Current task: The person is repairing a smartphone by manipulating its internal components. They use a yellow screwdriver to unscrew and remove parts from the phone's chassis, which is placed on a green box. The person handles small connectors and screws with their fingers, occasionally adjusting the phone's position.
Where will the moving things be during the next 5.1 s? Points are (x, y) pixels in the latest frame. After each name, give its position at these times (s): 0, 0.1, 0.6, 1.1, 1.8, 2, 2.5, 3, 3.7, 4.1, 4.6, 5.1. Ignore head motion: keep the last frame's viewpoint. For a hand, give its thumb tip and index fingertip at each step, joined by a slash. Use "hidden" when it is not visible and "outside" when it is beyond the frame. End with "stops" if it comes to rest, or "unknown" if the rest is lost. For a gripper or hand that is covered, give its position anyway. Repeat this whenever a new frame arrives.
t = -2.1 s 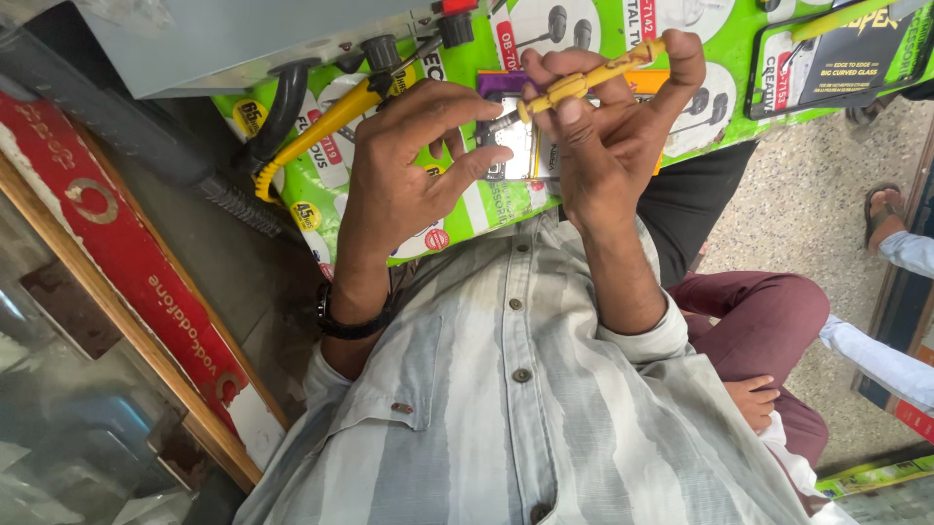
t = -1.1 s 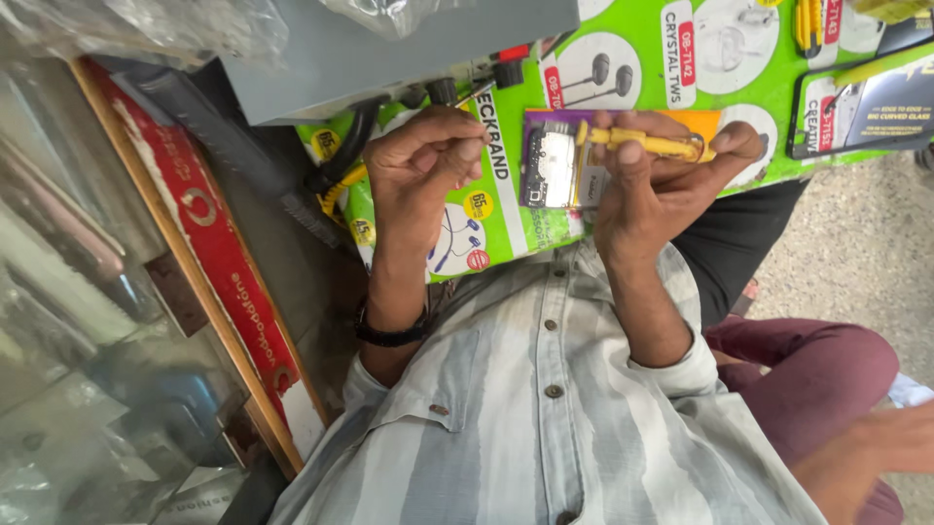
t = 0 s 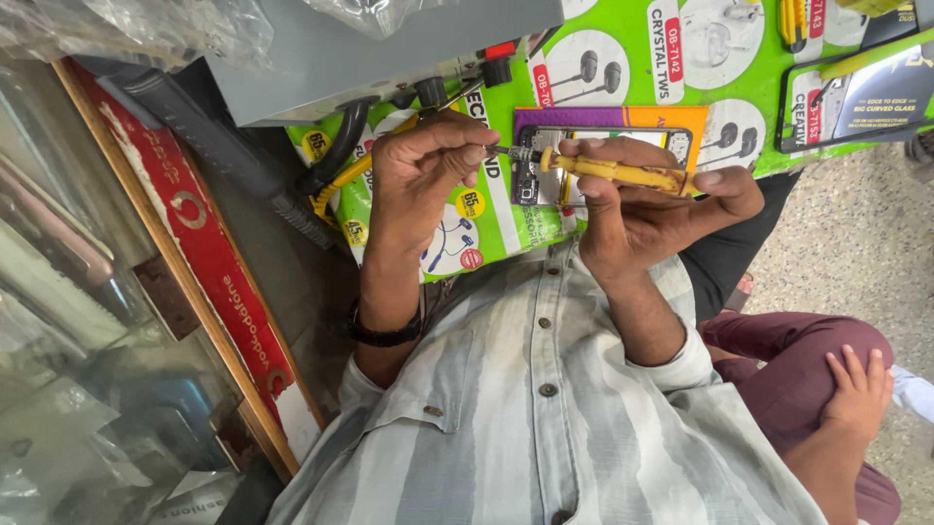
yellow screwdriver: (601, 169) (600, 172) (594, 179) (604, 172) (592, 149) (588, 149) (587, 151) (585, 149) (593, 143) (609, 143) (581, 154) (543, 184)
opened smartphone: (595, 163) (595, 163) (595, 163) (595, 163) (595, 163) (595, 163) (595, 163) (595, 163) (595, 163) (537, 163) (532, 164) (533, 156)
left hand: (482, 151)/(488, 135) (482, 151)/(488, 135) (489, 158)/(497, 144) (491, 154)/(499, 141) (493, 148)/(495, 135) (493, 149)/(496, 135) (494, 150)/(496, 137) (493, 149)/(496, 138) (500, 160)/(491, 108) (513, 221)/(502, 123) stops
right hand: (592, 172)/(688, 176) (589, 175)/(687, 180) (568, 192)/(661, 184) (586, 188)/(687, 173) (576, 158)/(663, 139) (576, 162)/(654, 141) (573, 163)/(652, 141) (574, 161)/(648, 141) (583, 149)/(667, 124) (594, 150)/(683, 129) (565, 168)/(637, 143) (524, 201)/(570, 184)

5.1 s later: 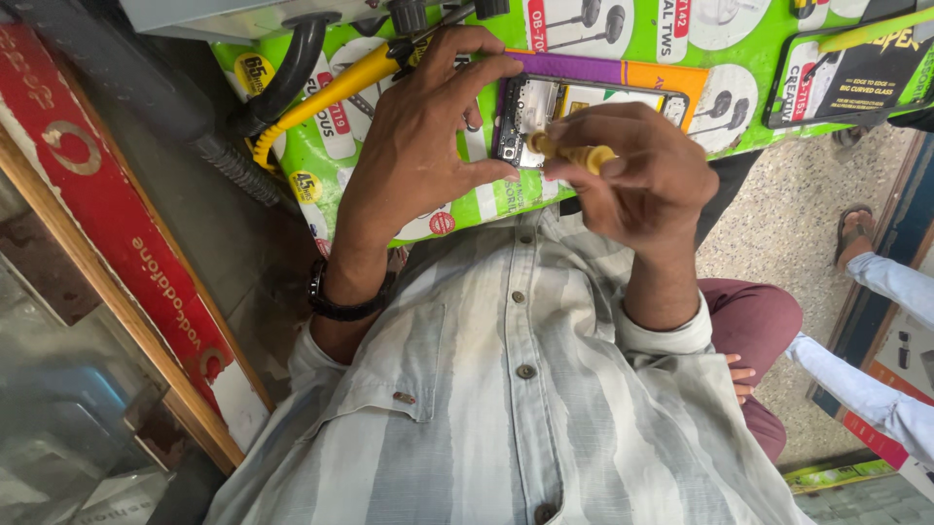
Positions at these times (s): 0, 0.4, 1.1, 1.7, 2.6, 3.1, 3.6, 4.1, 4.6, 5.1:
yellow screwdriver: (569, 152) (561, 141) (568, 154) (581, 156) (576, 163) (582, 150) outside (875, 50) (823, 98) (784, 91)
opened smartphone: (584, 120) (586, 122) (590, 122) (603, 117) (603, 114) (606, 117) (609, 123) (607, 121) stops
left hand: (511, 183)/(514, 71) (510, 184)/(514, 72) (512, 185)/(516, 71) (511, 167)/(531, 59) stops
right hand: (542, 169)/(605, 155) (542, 169)/(576, 140) (541, 168)/(604, 151) (556, 158)/(600, 141) (537, 167)/(608, 145) (547, 160)/(632, 137) outside outside (807, 77)/(929, 89) (769, 77)/(890, 84)

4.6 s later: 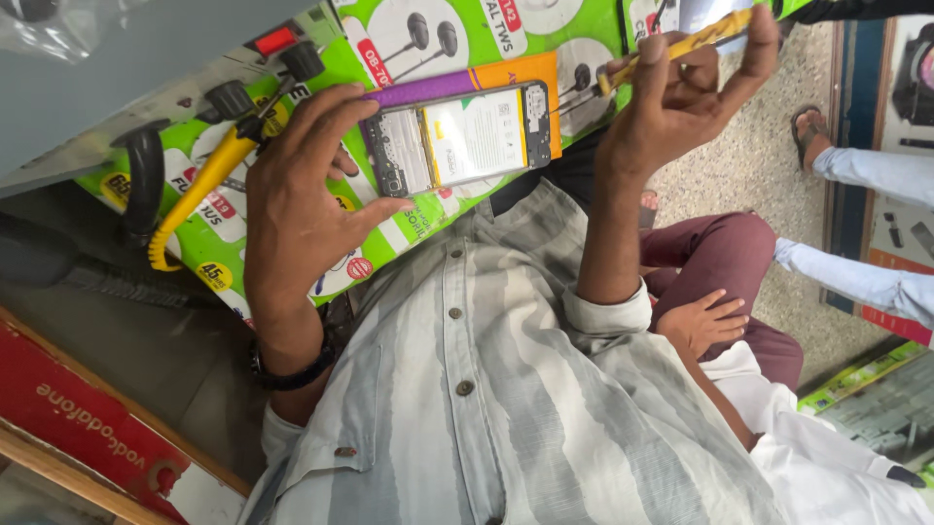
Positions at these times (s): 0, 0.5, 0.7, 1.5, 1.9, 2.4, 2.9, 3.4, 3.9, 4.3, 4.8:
yellow screwdriver: (674, 51) (638, 54) (637, 54) (588, 120) (588, 120) (588, 120) (597, 122) (595, 123) (594, 123) (597, 126) (661, 51)
right hand: (653, 36)/(765, 16) (621, 45)/(729, 20) (616, 44)/(726, 20) (577, 137)/(645, 121) (586, 131)/(646, 112) (595, 134)/(655, 116) (600, 143)/(662, 126) (588, 139)/(653, 128) (598, 134)/(659, 131) (608, 131)/(663, 133) (596, 54)/(741, 42)

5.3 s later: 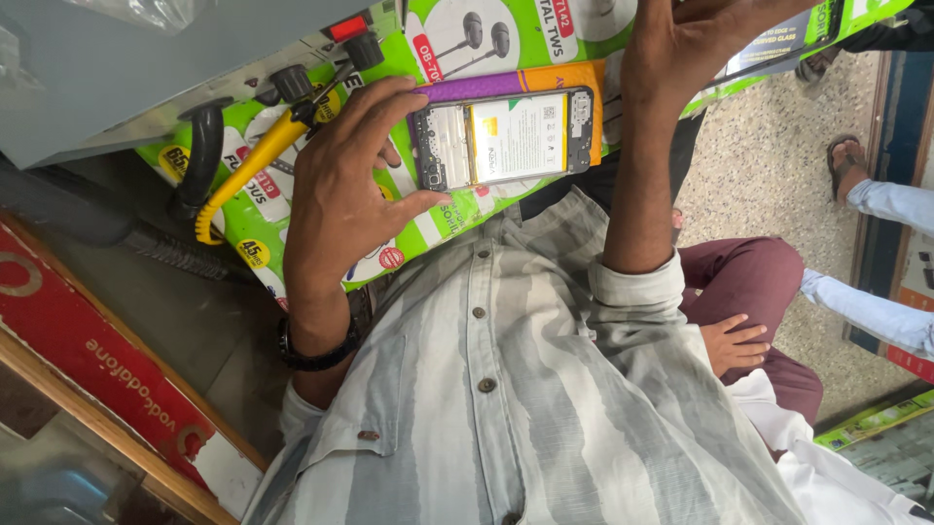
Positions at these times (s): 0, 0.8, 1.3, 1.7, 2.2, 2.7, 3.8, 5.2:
yellow screwdriver: (648, 59) (536, 51) (493, 38) (485, 39) (488, 40) (479, 44) (410, 150) (439, 110)
opened smartphone: (502, 139) (484, 152) (476, 151) (475, 152) (477, 152) (475, 153) (485, 153) (495, 146)
left hand: (442, 200)/(418, 97) (433, 212)/(407, 113) (431, 215)/(402, 112) (431, 215)/(403, 113) (433, 214)/(404, 115) (433, 215)/(405, 113) (435, 209)/(408, 106) (438, 211)/(412, 106)
right hand: outside (487, 57)/(632, 7) (452, 42)/outside (446, 41)/outside (451, 50)/outside (439, 49)/outside (399, 162)/(387, 137) (435, 131)/(443, 100)

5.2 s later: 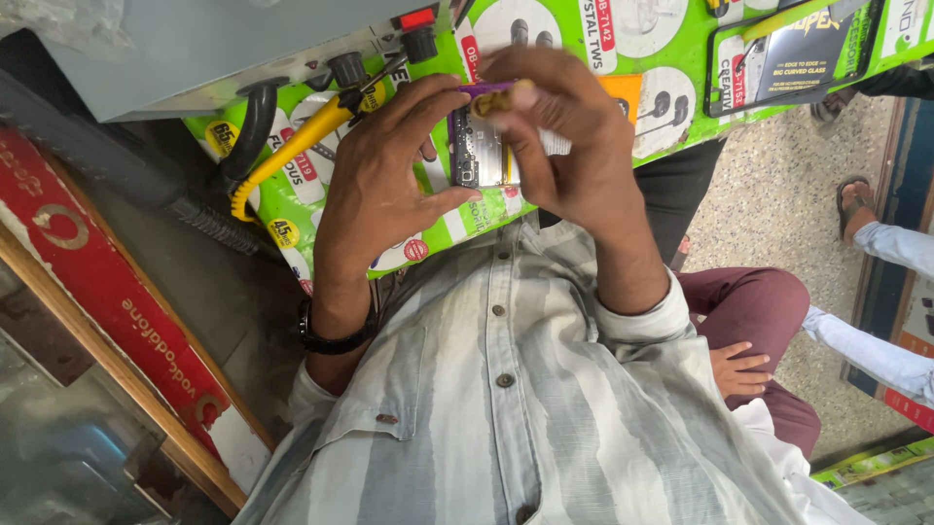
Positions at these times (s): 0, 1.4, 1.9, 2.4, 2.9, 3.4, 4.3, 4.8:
yellow screwdriver: (501, 99) hidden hidden hidden (740, 68) (703, 63) (693, 69) (693, 70)
opened smartphone: (540, 143) (534, 143) (538, 143) (537, 138) (537, 100) stops
purple and orange flat box: (613, 92) (613, 92) (613, 92) (613, 92) (537, 47) stops
left hand: (476, 203)/(465, 98) (468, 201)/(461, 98) (469, 199)/(464, 98) (472, 194)/(464, 95) (484, 176)/(451, 94) stops

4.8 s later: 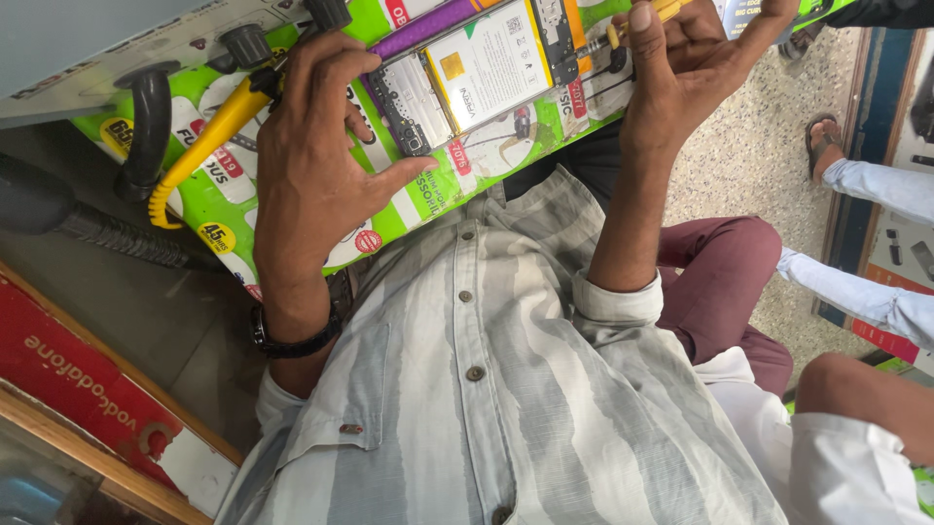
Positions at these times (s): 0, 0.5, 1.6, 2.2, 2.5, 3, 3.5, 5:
yellow screwdriver: (642, 19) (624, 68) (634, 64) (634, 74) (632, 73) (633, 71) (643, 60) outside
right hand: (641, 10)/outside (598, 90)/(689, 81) (615, 76)/(703, 65) (623, 78)/(710, 61) (634, 84)/(707, 64) (620, 75)/(706, 77) (606, 74)/(718, 59) outside

